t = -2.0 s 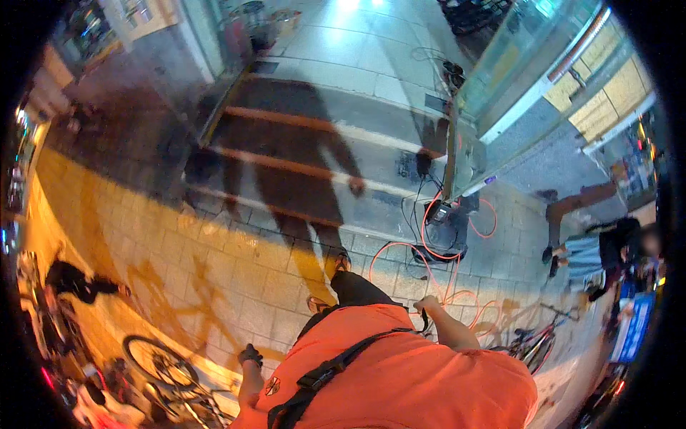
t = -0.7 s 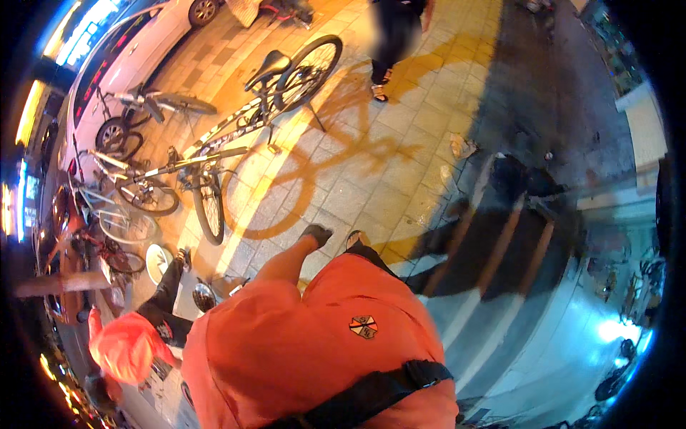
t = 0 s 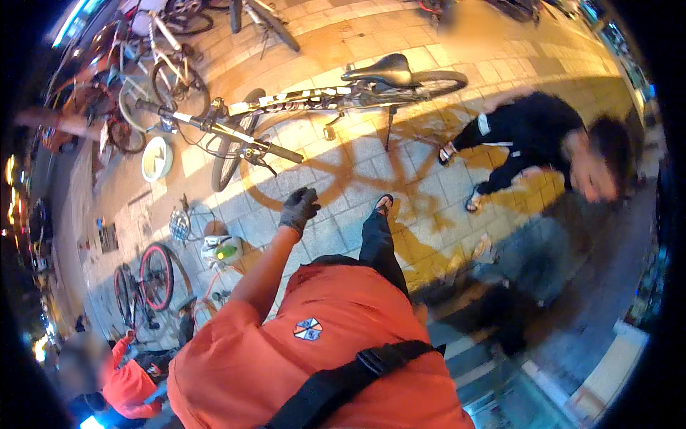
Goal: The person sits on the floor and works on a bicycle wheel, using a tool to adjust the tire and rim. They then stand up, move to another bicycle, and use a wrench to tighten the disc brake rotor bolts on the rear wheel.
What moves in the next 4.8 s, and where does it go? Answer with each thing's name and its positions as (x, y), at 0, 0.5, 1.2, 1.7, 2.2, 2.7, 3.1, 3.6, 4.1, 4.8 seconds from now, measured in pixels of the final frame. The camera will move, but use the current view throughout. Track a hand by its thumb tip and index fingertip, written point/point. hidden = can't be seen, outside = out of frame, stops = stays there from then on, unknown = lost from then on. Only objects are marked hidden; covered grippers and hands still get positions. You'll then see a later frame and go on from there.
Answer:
black mountain bike with white frame lettering: (313, 105) (302, 95) (299, 106) (289, 107) (301, 105) (285, 119) (290, 138) (332, 175) (342, 203) (356, 171)
left hand: (311, 191)/(310, 189) (280, 154)/(285, 160) (267, 173)/(269, 184) (230, 160)/(221, 168) (244, 157)/(237, 172) (273, 159)/(276, 170) (337, 215)/(346, 219) (443, 209)/(451, 206) (452, 156)/(457, 152) (455, 102)/(451, 93)
right hand: (409, 301)/(412, 304) (439, 137)/(441, 146) (404, 75)/(411, 87) (398, 66)/(400, 77) (395, 61)/(386, 76) (361, 39)/(365, 54) (309, 23)/(316, 29) (276, 87)/(280, 86) (244, 192)/(243, 181) (285, 235)/(274, 233)

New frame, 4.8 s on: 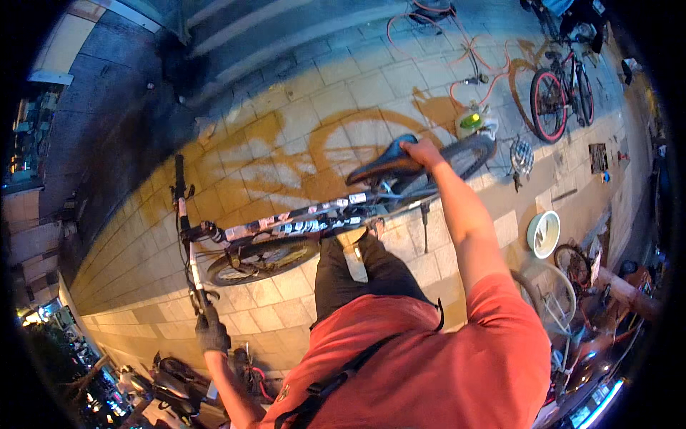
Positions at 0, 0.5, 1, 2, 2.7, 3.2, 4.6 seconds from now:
black mountain bike with white frame lettering: (322, 217) (317, 197) (307, 183) (322, 189) (322, 189) (322, 189) (323, 181)
left hand: (211, 305)/(217, 313) (192, 239)/(188, 248) (184, 192)/(184, 201) (226, 251)/(213, 249) (423, 386)/(413, 375) (430, 389)/(422, 384) (422, 177)/(419, 180)
right hand: (403, 143)/(417, 145) (427, 231)/(429, 230) (452, 354)/(441, 359) (452, 363)/(449, 363) (461, 375)/(459, 373) (491, 375)/(488, 373) (450, 178)/(448, 182)

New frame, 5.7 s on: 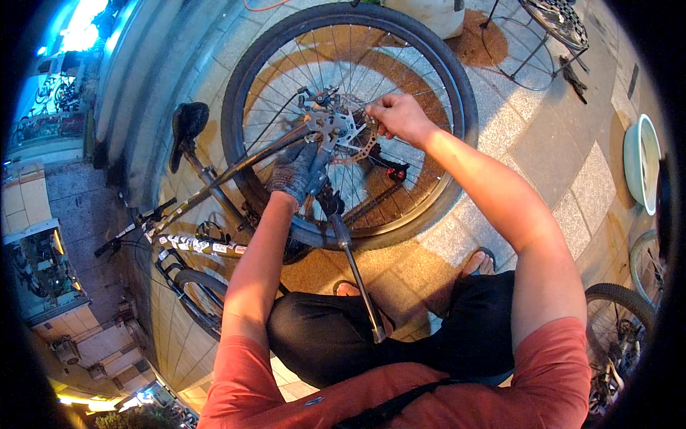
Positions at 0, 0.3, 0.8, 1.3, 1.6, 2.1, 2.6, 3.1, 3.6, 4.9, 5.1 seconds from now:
left hand: (312, 145)/(320, 147) (311, 149)/(315, 150) (320, 157)/(317, 151) (314, 146)/(319, 148) (317, 154)/(312, 148) (318, 153)/(314, 145) (316, 162)/(310, 150) (313, 149)/(317, 152) stops
right hand: (367, 108)/(373, 118) (370, 125)/(379, 131) (371, 122)/(380, 128) (370, 123)/(380, 131) (371, 122)/(379, 130) (370, 123)/(379, 131) (367, 117)/(377, 127) (370, 121)/(379, 129) (373, 122)/(382, 130) (421, 145)/(418, 141) (421, 146)/(416, 140)

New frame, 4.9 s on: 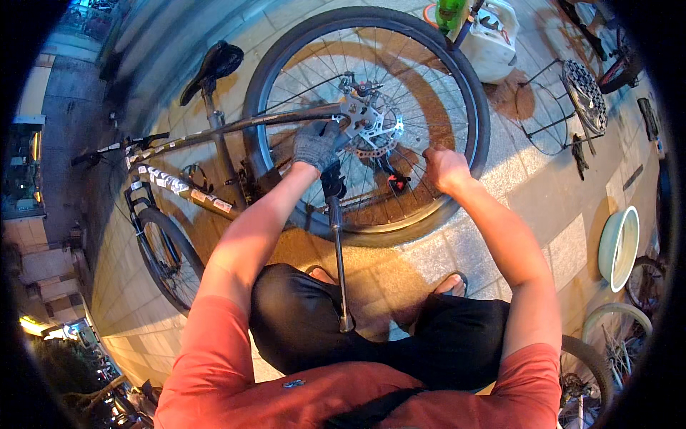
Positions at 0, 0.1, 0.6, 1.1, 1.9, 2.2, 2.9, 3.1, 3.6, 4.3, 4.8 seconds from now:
left hand: (341, 134)/(332, 132) (340, 131)/(332, 132) (341, 127)/(339, 133) (339, 127)/(335, 128) (338, 126)/(334, 129) (337, 124)/(334, 129) (340, 125)/(333, 129) (343, 123)/(338, 123) (349, 123)/(343, 122) (323, 140)/(317, 144) (326, 152)/(326, 142)
right hand: (433, 163)/(431, 159) (433, 164)/(430, 158) (442, 142)/(445, 134) (423, 184)/(432, 169) (450, 152)/(446, 134) (441, 164)/(443, 155) (417, 185)/(418, 178) (432, 183)/(431, 167) (420, 183)/(419, 175) (443, 149)/(438, 136) (412, 210)/(427, 206)

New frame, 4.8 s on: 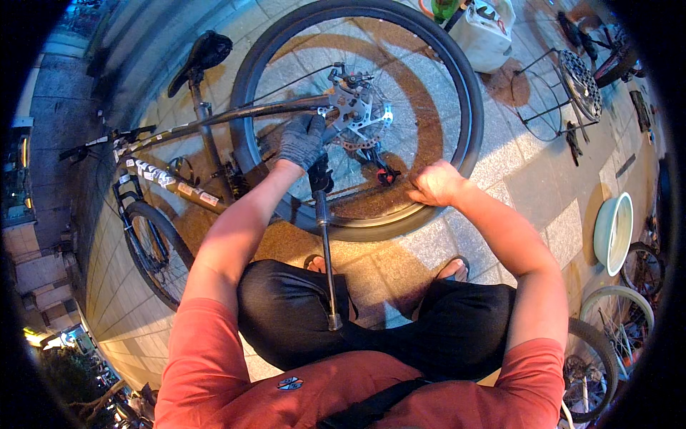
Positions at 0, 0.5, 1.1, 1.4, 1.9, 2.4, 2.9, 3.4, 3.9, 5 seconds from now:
left hand: (322, 136)/(322, 126) (326, 135)/(321, 124) (329, 130)/(318, 124) (326, 120)/(323, 126) (321, 145)/(322, 124) (324, 133)/(320, 121) (328, 134)/(323, 123) (322, 142)/(323, 122) (325, 138)/(327, 122) (318, 144)/(329, 126)
right hand: (413, 194)/(427, 189) (437, 155)/(443, 149) (437, 132)/(437, 122) (388, 123)/(386, 131) (389, 114)/(389, 121) (388, 110)/(391, 117) (386, 109)/(390, 114) stops

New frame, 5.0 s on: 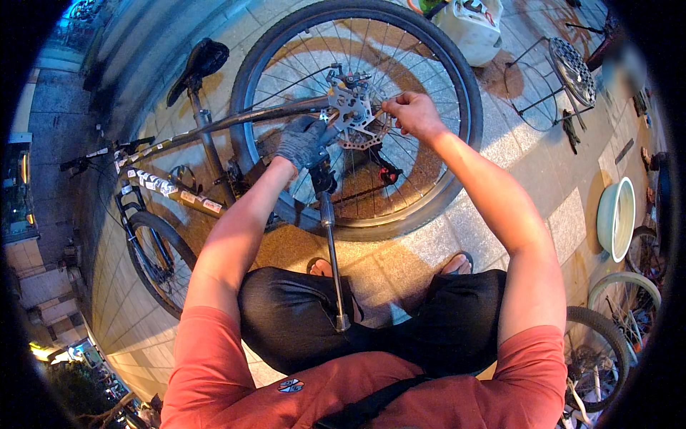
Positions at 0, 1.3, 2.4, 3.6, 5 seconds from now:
left hand: (317, 147)/(328, 129) (321, 143)/(321, 129) (328, 145)/(325, 133) (319, 125)/(317, 121) (306, 137)/(296, 129)
right hand: (383, 104)/(389, 110) (381, 105)/(391, 115) (383, 102)/(392, 109) (405, 108)/(416, 117) (447, 127)/(456, 123)

